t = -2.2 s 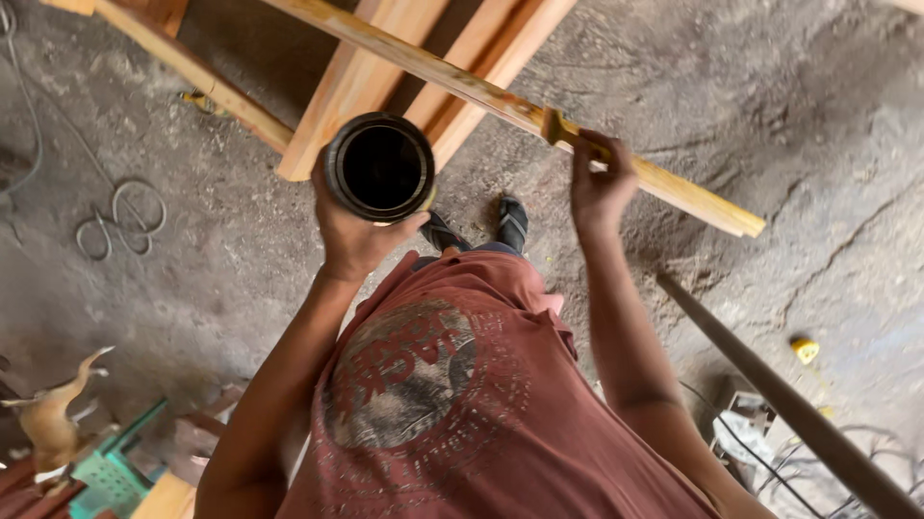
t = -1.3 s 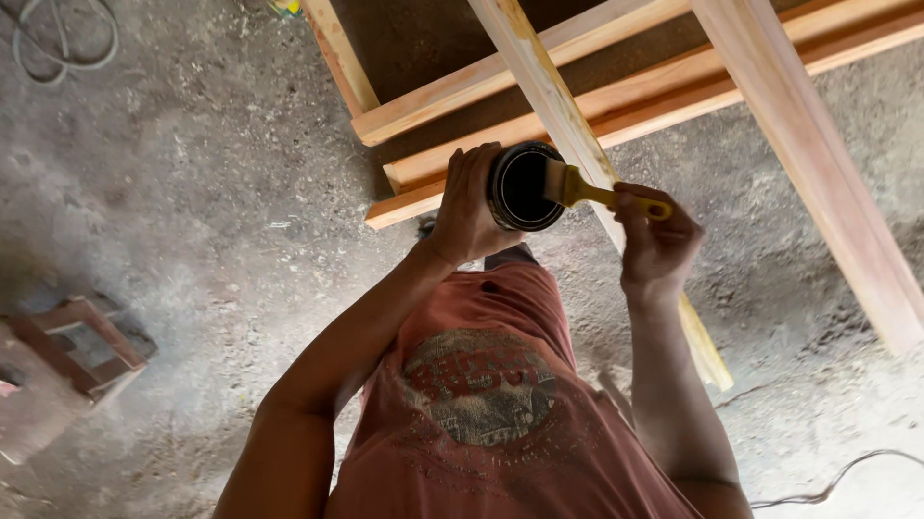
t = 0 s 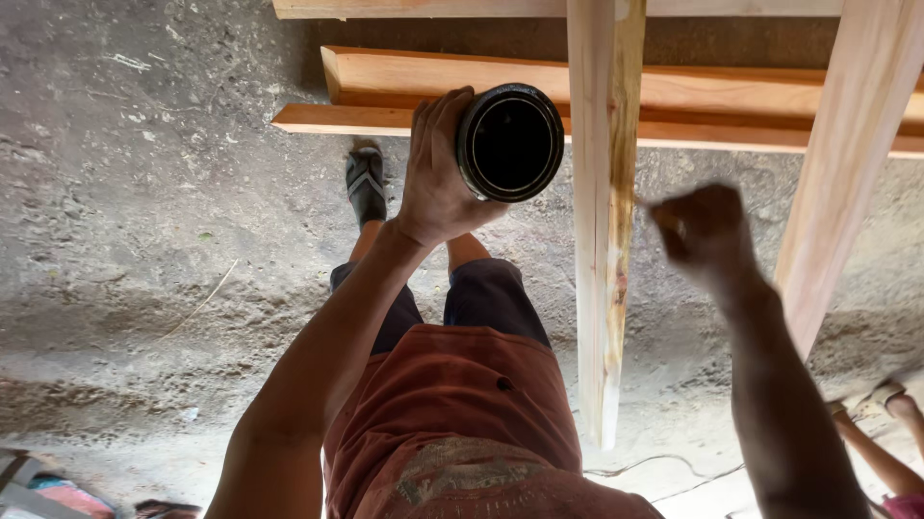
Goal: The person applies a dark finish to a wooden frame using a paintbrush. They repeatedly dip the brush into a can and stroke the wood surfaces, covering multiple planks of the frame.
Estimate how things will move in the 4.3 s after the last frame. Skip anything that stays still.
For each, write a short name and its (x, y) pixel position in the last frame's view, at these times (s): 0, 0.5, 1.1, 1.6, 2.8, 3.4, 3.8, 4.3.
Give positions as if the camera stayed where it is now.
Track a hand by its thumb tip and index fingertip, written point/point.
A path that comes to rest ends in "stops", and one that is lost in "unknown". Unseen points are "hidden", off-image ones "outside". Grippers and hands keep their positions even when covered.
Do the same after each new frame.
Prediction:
open can of dark finish: (510, 143) (502, 150) (526, 173) (522, 193) (545, 274) (561, 177) (543, 125) (527, 92)
yellow-handled paintbrush: (657, 213) (659, 233) (662, 254) (638, 302) (564, 283) (558, 170) (536, 119) (518, 87)
long pale wooden plank: (603, 202) (603, 202) (603, 202) (603, 202) (603, 202) (490, 63) (443, 72) (448, 54)
left hand: (520, 181)/(466, 97) (522, 184)/(463, 108) (531, 214)/(509, 129) (528, 226)/(515, 147) (518, 292)/(571, 240) (519, 225)/(596, 118) (518, 170)/(571, 40) (500, 148)/(543, 12)
right hand: (655, 208)/(651, 228) (685, 66)/(673, 83) (651, 280)/(652, 273) (631, 313)/(633, 309) (504, 309)/(545, 302) (572, 352)/(582, 320) (572, 314)/(569, 301) (569, 297)/(583, 316)

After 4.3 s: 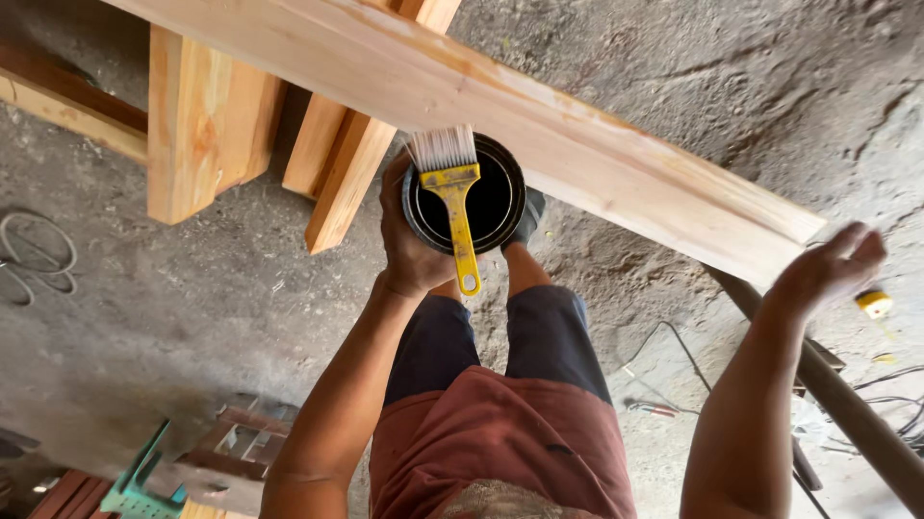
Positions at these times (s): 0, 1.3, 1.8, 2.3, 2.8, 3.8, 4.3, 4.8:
open can of dark finish: (463, 193) (359, 195) (265, 158) (221, 133) (266, 129) (372, 149) (387, 154) (373, 155)
yellow-handled paintbrush: (453, 199) (358, 193) outside (590, 133) (527, 90) (703, 220) (724, 237) (635, 197)
long pale wooden plank: (498, 123) (405, 59) stops
left hand: (495, 235)/(408, 158) (388, 226)/(308, 152) (310, 191)/(207, 120) (271, 164)/(152, 86) (316, 171)/(204, 75) (398, 194)/(339, 97) (409, 199)/(351, 100) (403, 194)/(335, 111)
right hand: (836, 216)/(896, 222) (360, 212)/(348, 208) outside (600, 139)/(602, 129) (539, 98)/(547, 86) (708, 223)/(712, 212) (737, 246)/(729, 240) (650, 207)/(652, 201)

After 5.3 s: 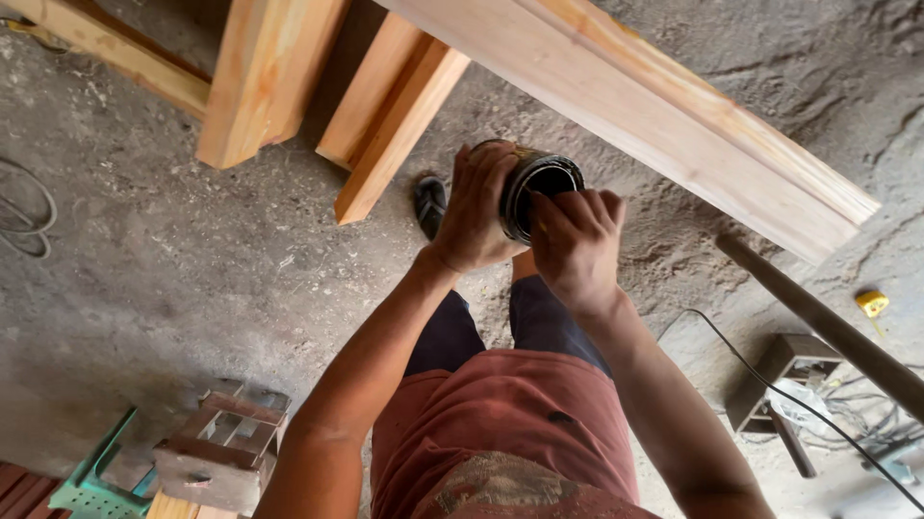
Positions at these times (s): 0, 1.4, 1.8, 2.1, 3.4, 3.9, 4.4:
open can of dark finish: (537, 195) (538, 124) (549, 136) (573, 138) (574, 153) (575, 148) (581, 133)
yellow-handled paintbrush: (537, 206) (681, 98) (814, 229) (713, 158) (780, 231) (812, 234) (845, 166)
left hand: (549, 230)/(513, 158) (560, 163)/(514, 82) (557, 174)/(539, 90) (572, 185)/(569, 91) (578, 196)/(569, 102) (582, 190)/(566, 101) (599, 173)/(554, 91)
right hand: (534, 208)/(531, 197) (691, 121)/(691, 117) (816, 232)/(816, 224) (704, 188)/(703, 182) (798, 248)/(789, 237) (830, 257)/(819, 250) (818, 179)/(825, 188)

